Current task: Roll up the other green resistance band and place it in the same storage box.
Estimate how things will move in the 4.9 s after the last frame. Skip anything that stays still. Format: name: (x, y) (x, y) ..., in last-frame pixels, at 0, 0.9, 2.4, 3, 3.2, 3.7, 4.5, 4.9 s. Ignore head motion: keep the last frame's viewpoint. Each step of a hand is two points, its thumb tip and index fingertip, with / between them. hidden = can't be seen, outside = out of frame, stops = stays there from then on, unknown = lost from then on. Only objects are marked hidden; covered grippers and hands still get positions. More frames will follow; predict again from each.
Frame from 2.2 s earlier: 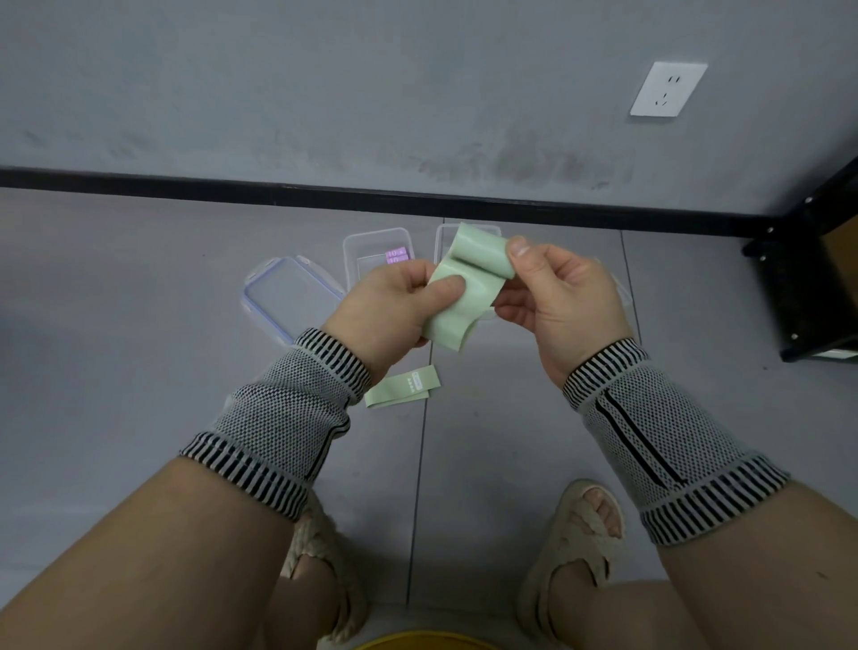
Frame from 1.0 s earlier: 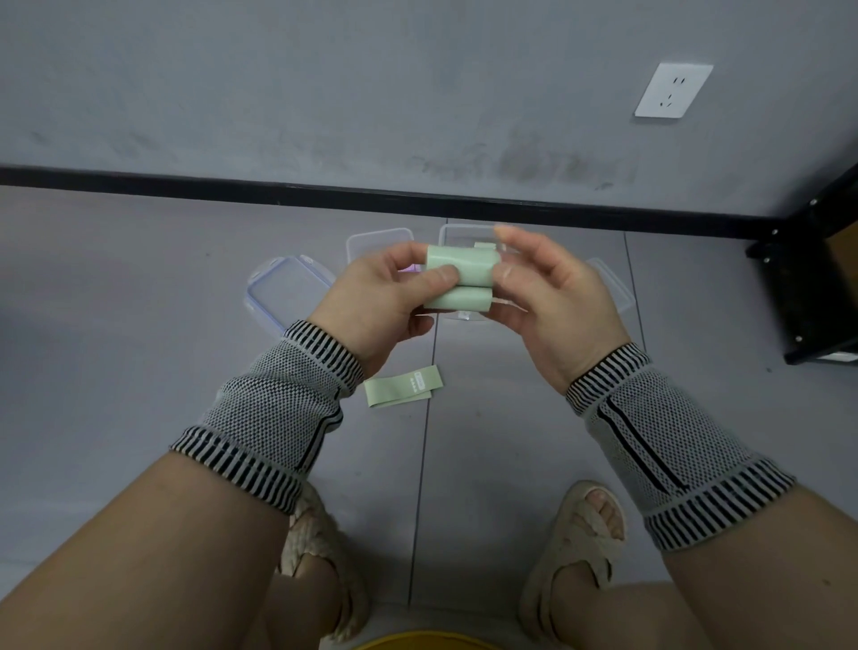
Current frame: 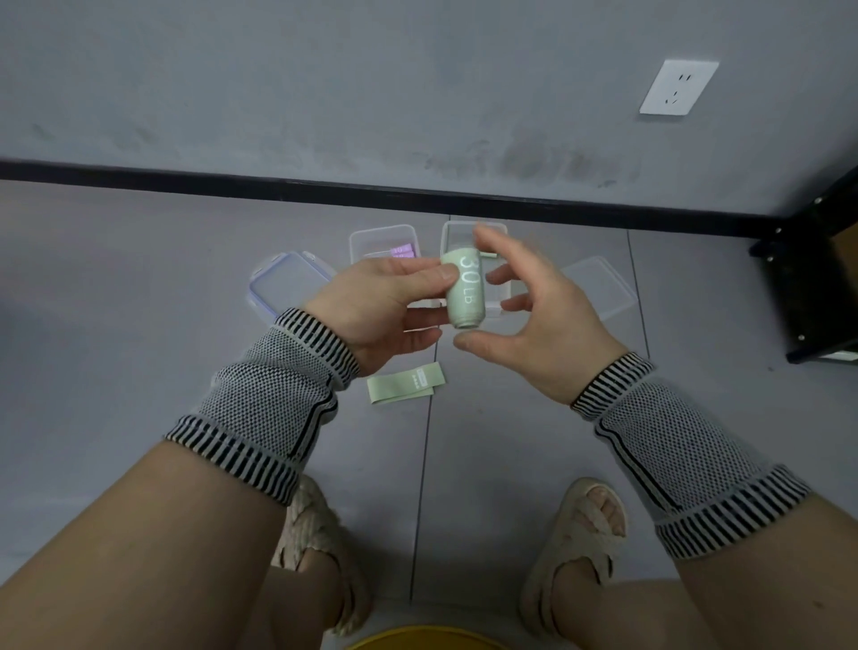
green resistance band: (464, 285) (477, 296) (462, 249) (462, 242) (468, 249) (484, 259) (513, 254) (494, 258)
left hand: (457, 271)/(470, 272) (475, 289)/(484, 304) (467, 258)/(480, 247) (470, 255)/(475, 241) (474, 266)/(473, 244) (470, 266)/(479, 245) (503, 261)/(499, 251) (487, 262)/(481, 258)
right hand: (452, 338)/(472, 227) (453, 330)/(466, 269) (489, 270)/(494, 232) (481, 276)/(488, 235) (478, 275)/(490, 238) (498, 278)/(499, 252) (525, 258)/(529, 246) (502, 258)/(506, 252)

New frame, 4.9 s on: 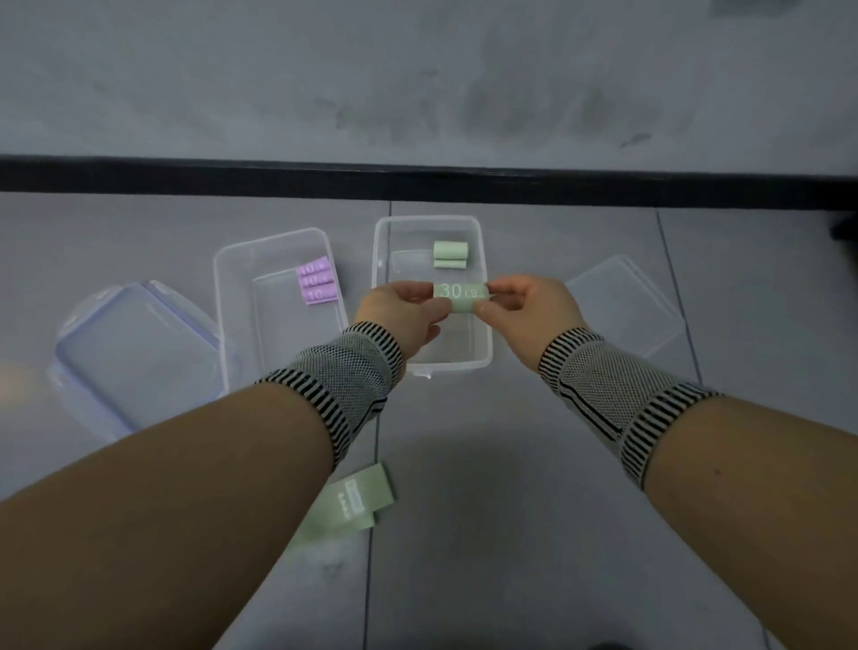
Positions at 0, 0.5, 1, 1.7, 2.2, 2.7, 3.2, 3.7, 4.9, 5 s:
green resistance band: (460, 295) (449, 272) (451, 269) (452, 271) (455, 276) (455, 279) (450, 272) stops
left hand: (448, 303)/(437, 291) (446, 279)/(433, 271) (440, 269)/(430, 263) (440, 267)/(436, 251) (444, 276)/(437, 265) (447, 286)/(440, 269) (440, 275)/(437, 275) (442, 264)/(433, 262) (445, 264)/(432, 242) (448, 267)/(437, 241)
right hand: (474, 298)/(481, 280) (463, 278)/(468, 258) (455, 275)/(483, 231) (459, 283)/(483, 236) (459, 284)/(483, 235) (458, 284)/(483, 236) (457, 285)/(482, 238) (457, 284)/(481, 238) (466, 284)/(484, 234) (467, 283)/(485, 234)

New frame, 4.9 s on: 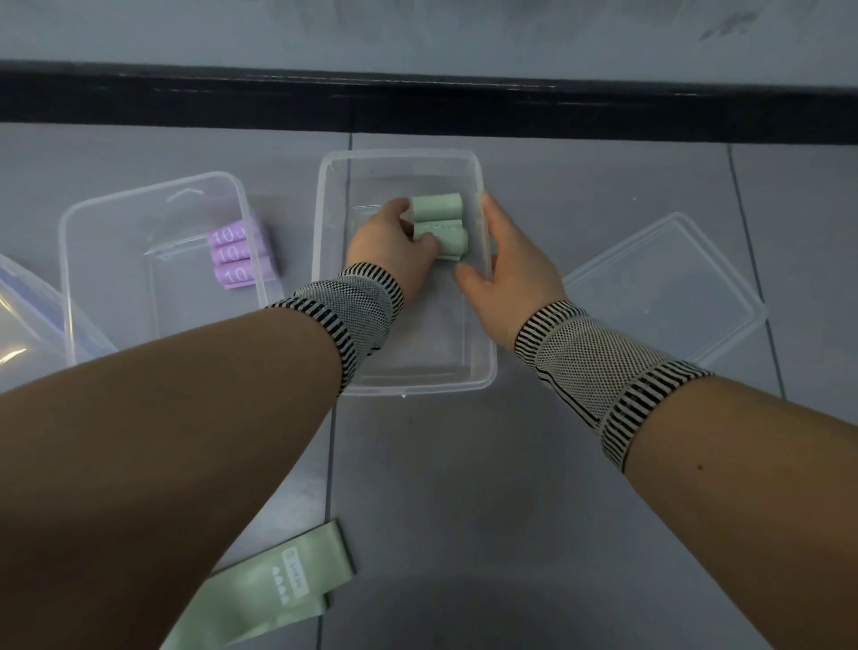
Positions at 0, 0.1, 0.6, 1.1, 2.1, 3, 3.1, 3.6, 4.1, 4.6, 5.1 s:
green resistance band: (442, 240) (443, 238) (444, 235) (446, 235) (440, 265) (444, 238) (441, 240) (444, 240) (443, 224) (438, 228) (445, 239)
left hand: (426, 228)/(409, 194) (430, 232)/(415, 193) (427, 217)/(409, 200) (427, 212)/(408, 197) (426, 268)/(419, 244) (423, 237)/(423, 212) (423, 237)/(421, 213) (427, 240)/(422, 210) (435, 243)/(433, 218) (426, 233)/(425, 226) (436, 230)/(420, 226)
right hand: (457, 260)/(485, 181) (458, 259)/(486, 181) (459, 257)/(487, 182) (458, 260)/(486, 186) (453, 269)/(482, 188) (455, 268)/(485, 189) (455, 269)/(486, 191) (454, 270)/(483, 190) (466, 216)/(477, 173) (451, 224)/(452, 214) (475, 241)/(486, 183)

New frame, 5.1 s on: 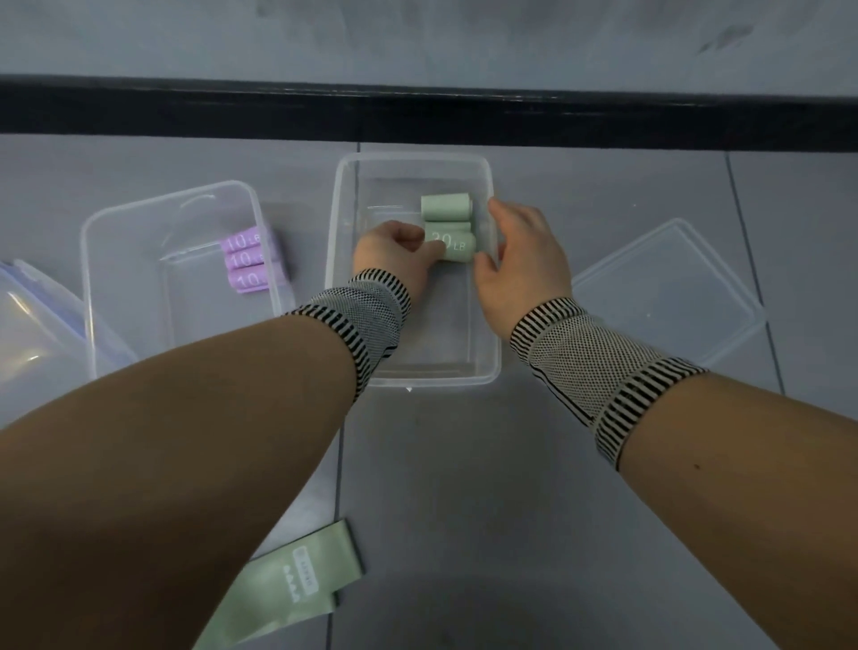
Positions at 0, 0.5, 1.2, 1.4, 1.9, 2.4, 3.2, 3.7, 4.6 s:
green resistance band: (450, 245) (446, 253) (451, 254) (438, 228) (397, 206) (389, 226) (412, 257) (399, 333) (390, 327)
clear plastic storage box: (414, 272) (414, 272) (414, 272) (414, 272) (409, 273) (430, 308) (423, 312) (484, 341) (491, 347)
left hand: (442, 236)/(427, 232) (435, 250)/(426, 229) (447, 258)/(434, 233) (427, 232)/(416, 215) (392, 233)/(365, 207) (385, 228)/(375, 201) (382, 216)/(374, 187) (361, 308)/(348, 266) (380, 328)/(389, 306)
right hand: (481, 246)/(491, 191) (482, 250)/(490, 193) (482, 250)/(490, 192) (482, 249)/(490, 191) (475, 241)/(477, 186) (493, 260)/(483, 208) (413, 251)/(419, 236) (398, 327)/(414, 323) (387, 336)/(399, 344)

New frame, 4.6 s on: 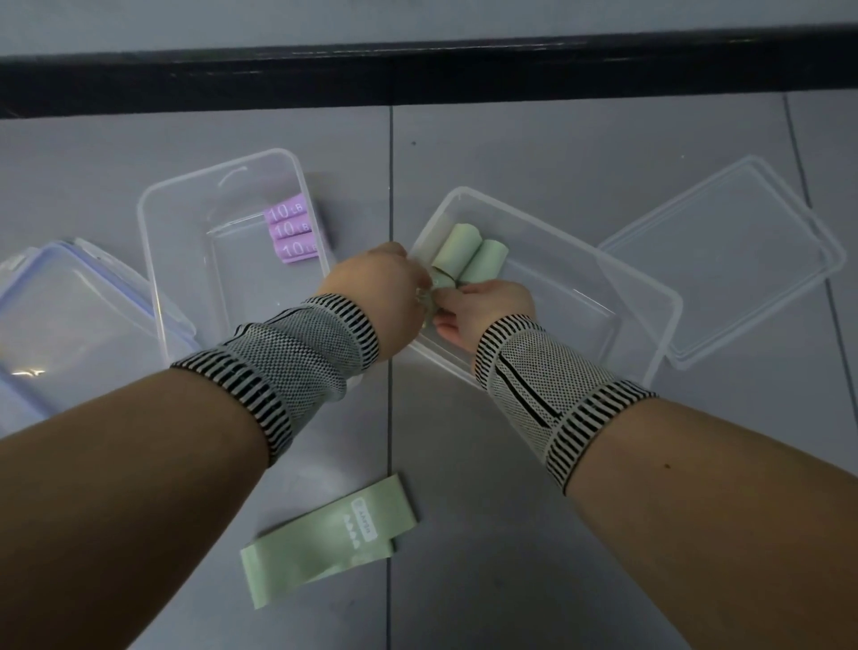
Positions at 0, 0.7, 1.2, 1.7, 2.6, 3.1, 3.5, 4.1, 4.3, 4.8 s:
left hand: (425, 290)/(432, 270) (430, 352)/(418, 278) (415, 349)/(439, 296) (415, 342)/(420, 305) (401, 341)/(417, 302) (409, 335)/(417, 298) (407, 341)/(415, 312) (405, 335)/(424, 291) (408, 359)/(411, 307) (423, 351)/(441, 316)
right hand: (431, 300)/(444, 306) (435, 295)/(448, 295) (417, 322)/(450, 280) (409, 324)/(450, 284) (414, 321)/(449, 282) (428, 311)/(451, 279) (433, 308)/(446, 283) (433, 313)/(450, 276) (434, 312)/(450, 278) (442, 314)/(458, 289)

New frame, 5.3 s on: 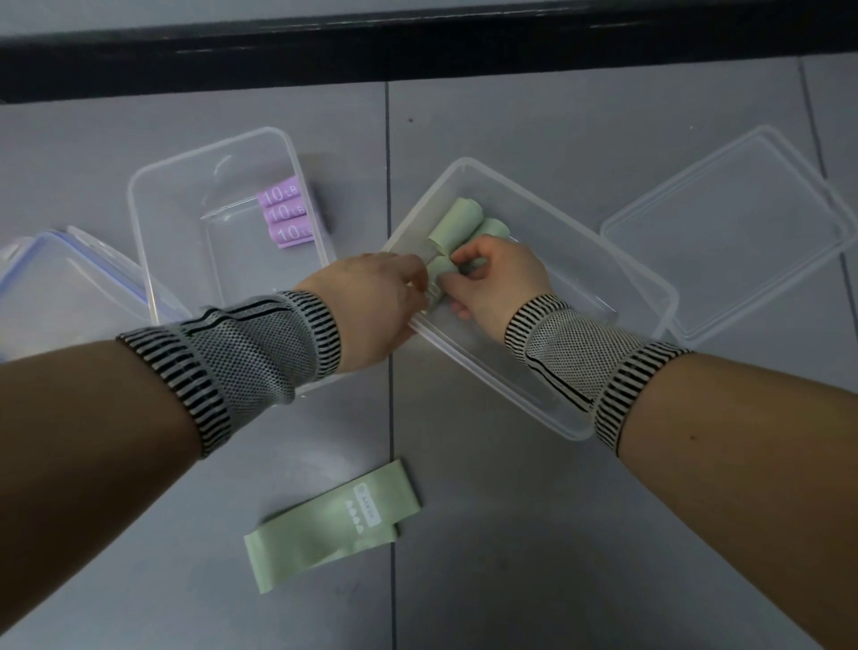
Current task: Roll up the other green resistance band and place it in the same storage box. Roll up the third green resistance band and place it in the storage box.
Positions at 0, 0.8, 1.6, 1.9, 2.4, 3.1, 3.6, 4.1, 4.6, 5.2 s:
green resistance band: (438, 275) (426, 264) (429, 263) (420, 206) (420, 206) (420, 206) (420, 206) (420, 206) (420, 206) hidden
green resistance band: (331, 524) (331, 524) (331, 524) (331, 524) (331, 524) (331, 524) (355, 520) (341, 553) hidden hidden
clear plastic storage box: (528, 292) (528, 292) (528, 292) (525, 304) (485, 268) (441, 272) stops
left hand: (426, 316)/(434, 292) (399, 323)/(399, 290) (430, 346)/(437, 305) (459, 350)/(445, 314) (411, 265)/(383, 229) (400, 377)/(393, 316) (350, 485)/(347, 454) (354, 521)/(353, 459) unknown
right hand: (432, 276)/(445, 264) (425, 276)/(442, 257) (483, 284)/(488, 265) (565, 279)/(560, 256) (536, 292)/(529, 260) (435, 376)/(423, 341) (380, 488)/(392, 456) (371, 514)/(354, 503) unknown

